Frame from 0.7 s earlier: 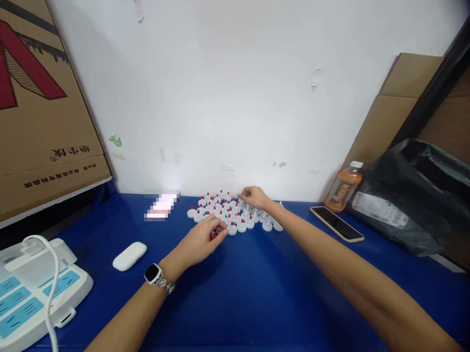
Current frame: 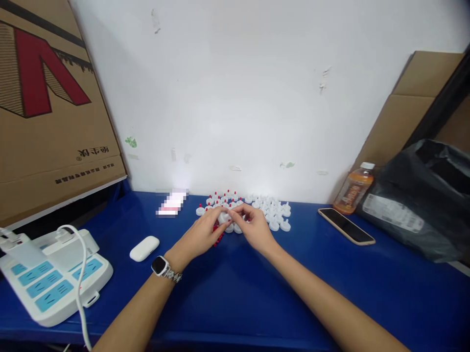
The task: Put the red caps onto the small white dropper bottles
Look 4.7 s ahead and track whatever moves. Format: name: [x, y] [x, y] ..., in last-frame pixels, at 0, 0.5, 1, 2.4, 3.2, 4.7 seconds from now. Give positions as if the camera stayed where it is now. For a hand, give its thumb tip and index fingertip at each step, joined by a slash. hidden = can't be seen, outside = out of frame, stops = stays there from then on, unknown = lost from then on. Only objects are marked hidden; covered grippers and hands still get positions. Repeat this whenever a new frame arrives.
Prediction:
small white dropper bottle: [224, 218] [211, 215] [225, 225] [220, 219] [231, 226] [240, 209]
small red cap: hidden hidden [239, 211] hidden [239, 221] [245, 201]
left hand: [229, 221]/[230, 212] [220, 217]/[217, 216] [234, 227]/[228, 231] [228, 221]/[222, 226] [237, 230]/[232, 233] [237, 228]/[233, 216]
right hand: [231, 213]/[229, 217] [221, 241]/[219, 243] [240, 211]/[241, 214] [234, 245]/[235, 246] [238, 222]/[238, 225] [246, 203]/[248, 204]

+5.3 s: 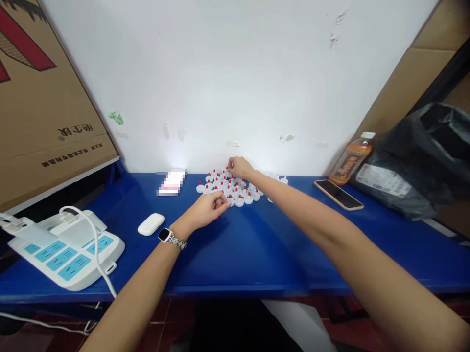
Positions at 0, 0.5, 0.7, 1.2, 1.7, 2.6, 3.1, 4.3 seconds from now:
small white dropper bottle: hidden hidden hidden [246, 173] [215, 191] [211, 195] [220, 198] [227, 201]
left hand: [233, 205]/[226, 209] [234, 204]/[227, 209] [233, 203]/[228, 209] [230, 200]/[227, 202] [222, 195]/[220, 188] [218, 198]/[215, 198] [227, 203]/[224, 202] [232, 207]/[229, 206]
right hand: [231, 171]/[229, 170] [227, 170]/[226, 172] [238, 161]/[236, 163] [249, 168]/[246, 169] [229, 195]/[226, 193] [226, 213]/[226, 214] [233, 197]/[230, 194] [233, 191]/[234, 194]

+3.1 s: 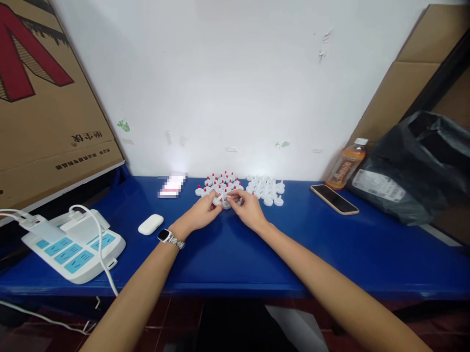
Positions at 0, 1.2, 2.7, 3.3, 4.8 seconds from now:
left hand: [224, 206]/[220, 205] [228, 209]/[225, 208] [232, 207]/[231, 210] [233, 207]/[230, 211] [231, 207]/[232, 200]
right hand: [229, 200]/[227, 197] [228, 194]/[230, 197] [245, 179]/[242, 179] [252, 184]/[251, 185] [231, 198]/[232, 198]

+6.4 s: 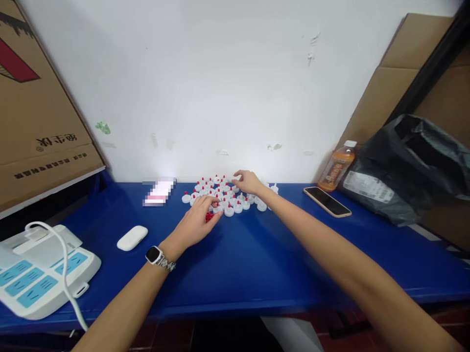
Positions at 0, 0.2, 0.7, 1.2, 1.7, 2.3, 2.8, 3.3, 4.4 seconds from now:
small white dropper bottle: hidden hidden [211, 205] [197, 204] [207, 209] [218, 211] [218, 207] [241, 191] [234, 190]
small red cap: hidden hidden hidden hidden [219, 202] [220, 203] [221, 197] [241, 184] [235, 185]
left hand: [222, 211]/[220, 204] [221, 210]/[220, 204] [220, 209]/[220, 199] [207, 205]/[204, 208] [216, 209]/[212, 214] [225, 214]/[227, 207] [226, 212]/[224, 190] [215, 211]/[212, 215] [207, 206]/[206, 212]
right hand: [234, 181]/[234, 179] [239, 193]/[240, 193] [214, 197]/[214, 200] [213, 220]/[214, 221] [220, 202]/[221, 206] [222, 199]/[225, 209] [224, 196]/[228, 199] [243, 186]/[241, 186] [224, 225]/[223, 226]

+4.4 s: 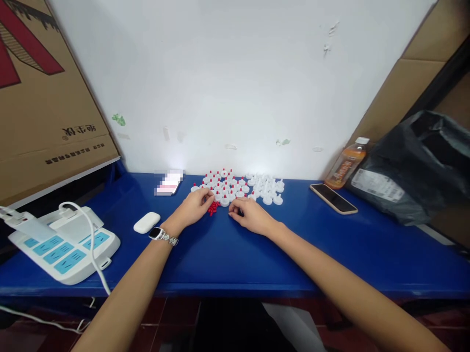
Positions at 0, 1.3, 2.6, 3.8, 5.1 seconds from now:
small white dropper bottle: hidden [212, 193] [232, 199] [253, 182] hidden
small red cap: hidden hidden [235, 192] [254, 176] hidden
left hand: [216, 197]/[214, 202] [217, 192]/[216, 196] [235, 204]/[236, 191] [232, 204]/[234, 202] [212, 188]/[209, 195]
right hand: [231, 215]/[230, 216] [227, 213]/[225, 211] [238, 193]/[238, 201] [255, 178]/[255, 178] [217, 214]/[215, 216]

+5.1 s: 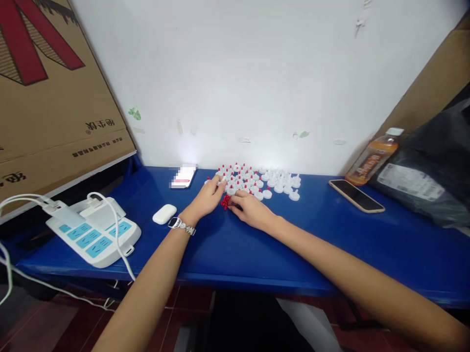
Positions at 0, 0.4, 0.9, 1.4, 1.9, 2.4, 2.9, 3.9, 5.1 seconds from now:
small white dropper bottle: [221, 183] [236, 191] [246, 193] [251, 192] [268, 177] hidden hidden hidden hidden
small white dropper bottle: hidden hidden hidden hidden hidden [278, 181] [256, 189] [225, 188] [243, 193]
small red cap: hidden hidden hidden hidden hidden hidden hidden [239, 199] [247, 186]
left hand: [227, 181]/[224, 189] [243, 191]/[238, 199] [251, 198]/[252, 190] [256, 200]/[251, 171] [250, 197]/[250, 189] [251, 198]/[250, 191] [255, 200]/[254, 185] [232, 189]/[230, 191] [249, 199]/[249, 200]
right hand: [231, 207]/[229, 210] [249, 185]/[250, 188] [252, 183]/[254, 192] [257, 185]/[261, 189] [272, 180]/[269, 179] [278, 182]/[277, 181] [264, 185]/[260, 185] [241, 203]/[241, 203] [249, 186]/[250, 194]

